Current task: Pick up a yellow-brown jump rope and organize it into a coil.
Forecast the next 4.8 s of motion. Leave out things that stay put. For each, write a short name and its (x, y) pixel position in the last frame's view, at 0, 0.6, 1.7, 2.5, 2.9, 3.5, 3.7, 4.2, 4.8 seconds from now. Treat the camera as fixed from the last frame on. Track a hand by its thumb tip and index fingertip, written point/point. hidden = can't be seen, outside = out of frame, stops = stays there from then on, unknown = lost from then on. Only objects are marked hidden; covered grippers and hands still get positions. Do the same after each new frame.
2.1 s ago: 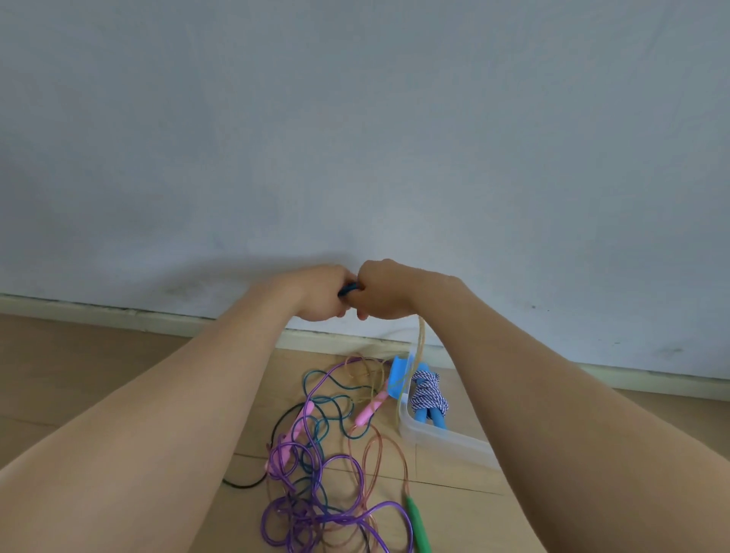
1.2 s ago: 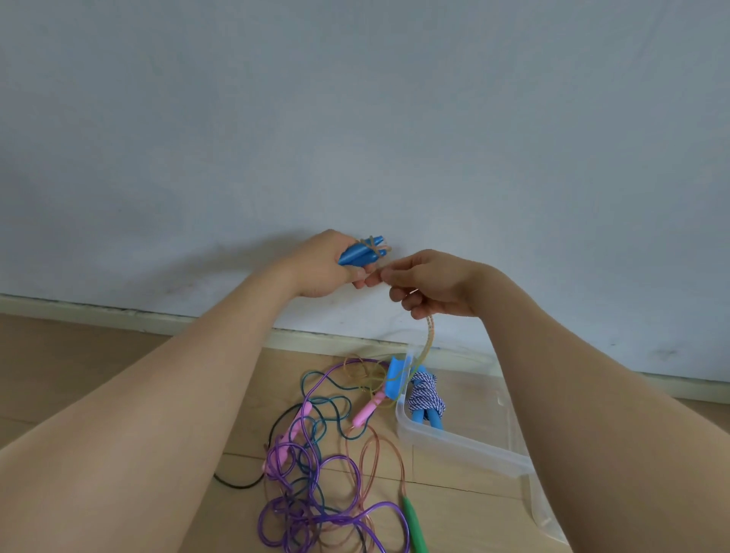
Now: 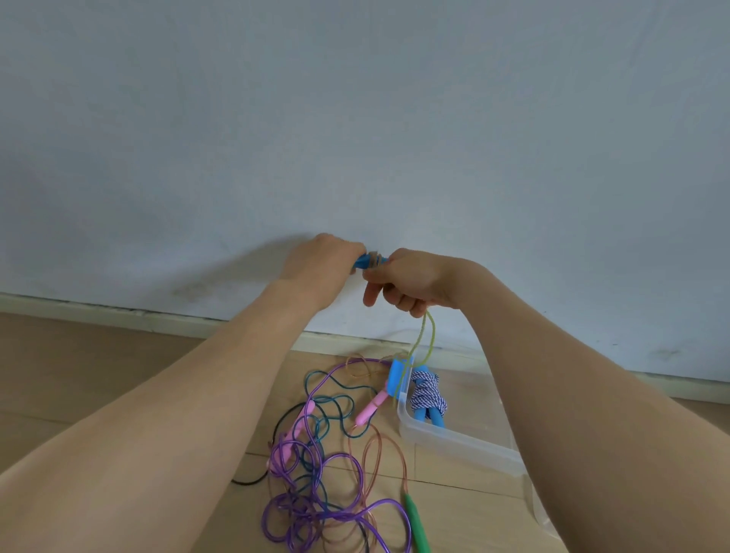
yellow-brown jump rope with blue handles: (367, 262) (387, 233) (381, 237) (389, 285) (391, 230) (395, 261) (393, 234) (369, 278) (407, 239)
left hand: (341, 263)/(354, 265) (380, 246)/(373, 239) (379, 251)/(362, 243) (366, 283)/(368, 287) (370, 241)/(373, 234) (376, 265)/(384, 260) (374, 242)/(380, 229) (354, 277)/(355, 279) (388, 246)/(380, 233)
right hand: (371, 278)/(371, 304) (400, 246)/(397, 265) (393, 254)/(389, 281) (422, 238)/(412, 256) (390, 258)/(393, 283) (409, 244)/(411, 270) (406, 243)/(402, 265) (380, 264)/(383, 285) (414, 250)/(410, 265)

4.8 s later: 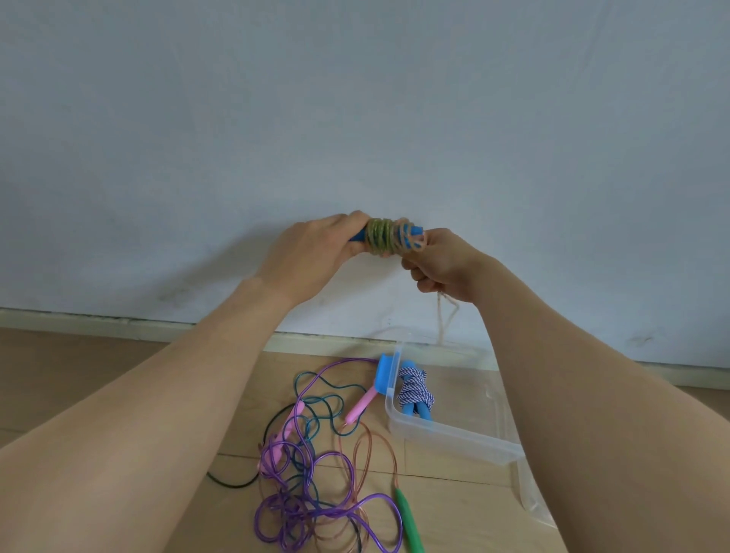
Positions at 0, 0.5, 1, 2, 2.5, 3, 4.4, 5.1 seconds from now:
yellow-brown jump rope with blue handles: (387, 237) (349, 254) (387, 233) (353, 256) (361, 244) (350, 254) (329, 259) (328, 266)
left hand: (368, 244)/(360, 232) (322, 269)/(326, 265) (365, 245)/(362, 236) (360, 287)/(349, 263) (372, 250)/(364, 256) (378, 259)/(373, 244) (337, 230)/(344, 239) (340, 232)/(346, 249)
right hand: (394, 248)/(391, 262) (366, 243)/(372, 261) (402, 246)/(393, 261) (364, 275)/(370, 290) (384, 252)/(375, 258) (372, 251)/(370, 245) (359, 245)/(349, 243) (356, 240)/(358, 246)

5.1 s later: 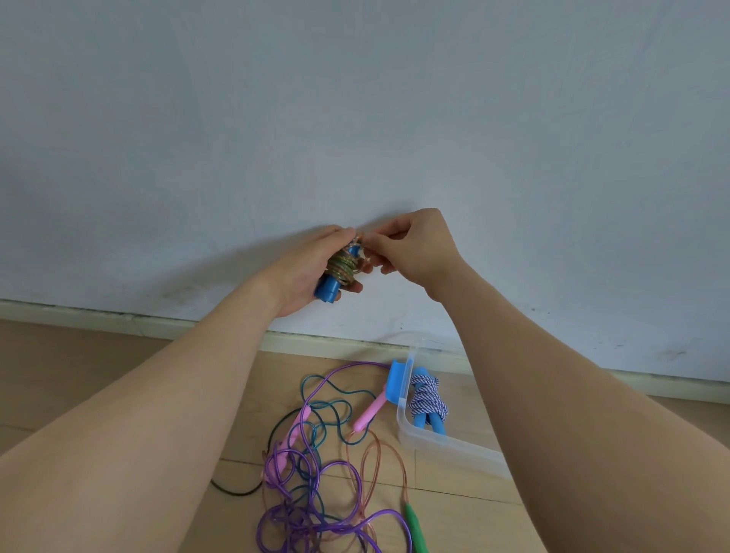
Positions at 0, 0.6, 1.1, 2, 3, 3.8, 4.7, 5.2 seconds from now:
yellow-brown jump rope with blue handles: (341, 269) (329, 270) (328, 280) (336, 297) (339, 283) (348, 291) (361, 303) (406, 328)
left hand: (355, 233)/(361, 250) (351, 239)/(355, 260) (352, 264)/(356, 274) (373, 276)/(374, 300) (365, 246)/(380, 272) (375, 267)/(375, 287) (400, 275)/(392, 299) (423, 293)/(420, 312)
right hand: (372, 241)/(373, 248) (359, 249)/(355, 242) (375, 245)/(364, 254) (379, 272)/(376, 287) (383, 229)/(377, 245) (401, 240)/(378, 231) (405, 248)/(406, 250) (418, 265)/(413, 266)

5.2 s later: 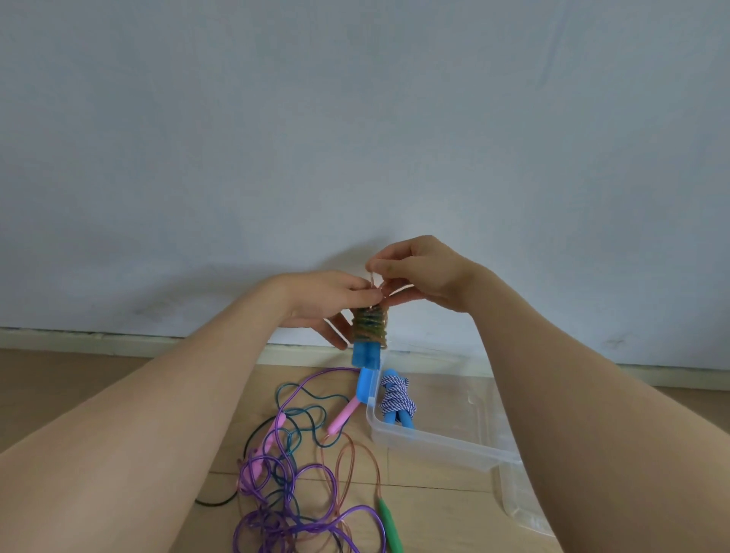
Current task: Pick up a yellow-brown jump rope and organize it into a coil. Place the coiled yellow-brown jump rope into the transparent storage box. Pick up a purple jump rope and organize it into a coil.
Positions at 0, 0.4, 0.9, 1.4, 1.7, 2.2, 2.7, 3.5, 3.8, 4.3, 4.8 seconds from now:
yellow-brown jump rope with blue handles: (368, 328) (408, 340) (444, 404) stops
purple jump rope with pink handles: (286, 488) (286, 488) (286, 488) (286, 488) (286, 488) (275, 499) (249, 392) (263, 305) (250, 296) (293, 309) (303, 301)
dark teal jump rope with green handles: (297, 431) (297, 431) (297, 431) (297, 431) (297, 431) (297, 431) (285, 421) (271, 346) (260, 383) (276, 395) (277, 402)
left hand: (380, 294)/(380, 313) (394, 311)/(385, 331) (364, 355)/(364, 369) (302, 352)/(307, 362) (250, 356)/(263, 368) (224, 364)/(238, 376) (261, 384)/(268, 369) (277, 216)/(282, 247) (240, 190)/(227, 219) (276, 220)/(246, 194) (271, 225)/(209, 159)
right hand: (375, 269)/(371, 271) (403, 345)/(404, 329) (430, 386)/(444, 381) (352, 361)/(350, 375) (312, 375)/(308, 378) (277, 432)/(273, 428) (262, 329)/(268, 326) (317, 156)/(330, 176) (321, 251)/(315, 266) (332, 190)/(318, 222) (359, 176)/(346, 189)

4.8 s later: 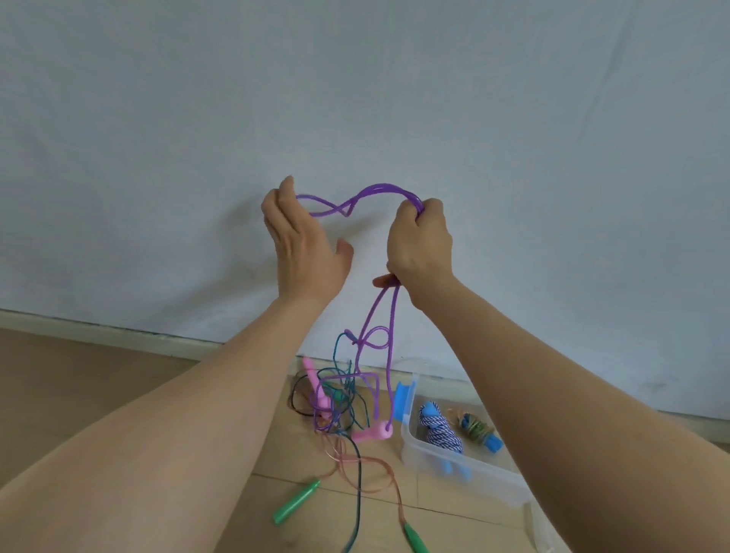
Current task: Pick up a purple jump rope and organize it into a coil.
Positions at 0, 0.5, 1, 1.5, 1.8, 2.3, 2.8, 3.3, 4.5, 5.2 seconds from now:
purple jump rope with pink handles: (371, 308) (377, 326) (357, 342) (336, 361) (343, 356) (377, 310) (375, 297) (359, 291) (381, 277) (373, 279)
dark teal jump rope with green handles: (336, 397) (330, 404) (329, 403) (325, 409) (320, 402) (316, 415) (316, 415) (333, 396) (336, 393) (335, 390)
left hand: (337, 247)/(295, 191) (355, 376)/(377, 368) (371, 341)/(356, 344) (375, 316)/(341, 333) (325, 307)/(315, 313) (311, 362)/(335, 325) (357, 306)/(358, 314) (342, 249)/(362, 247) (310, 367)/(307, 366) (343, 358)/(335, 352)
right hand: (417, 211)/(405, 220) (425, 218)/(409, 217) (397, 283)/(400, 254) (352, 337)/(359, 334) (375, 331)/(364, 328) (433, 231)/(410, 231) (427, 231)/(415, 236) (363, 297)/(356, 312) (413, 234)/(396, 242) (407, 232)/(395, 250)

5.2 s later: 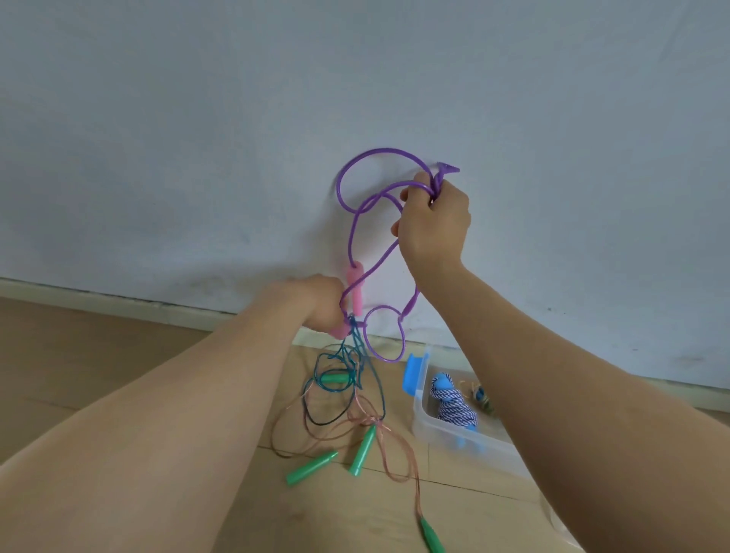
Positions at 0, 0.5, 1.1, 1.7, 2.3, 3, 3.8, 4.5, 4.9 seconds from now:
purple jump rope with pink handles: (386, 242) (380, 269) (382, 297) (385, 290) (375, 312) (377, 329) (361, 346) (357, 331) (355, 331)
dark teal jump rope with green handles: (342, 371) (334, 377) (332, 405) stops
left hand: (350, 332)/(341, 324) (318, 322)/(303, 331) (337, 315)/(321, 310) (336, 293)/(342, 296) (371, 254)/(373, 232) (338, 215)/(337, 221) (332, 251)/(339, 252) (365, 255)/(364, 250) (335, 235)/(338, 257)
right hand: (427, 184)/(411, 207) (416, 220)/(415, 239) (424, 277)/(423, 282) (432, 271)/(409, 233) (360, 272)/(365, 314) (420, 297)/(422, 298) (355, 254)/(344, 266) (361, 285)/(376, 266) (409, 291)/(401, 300)

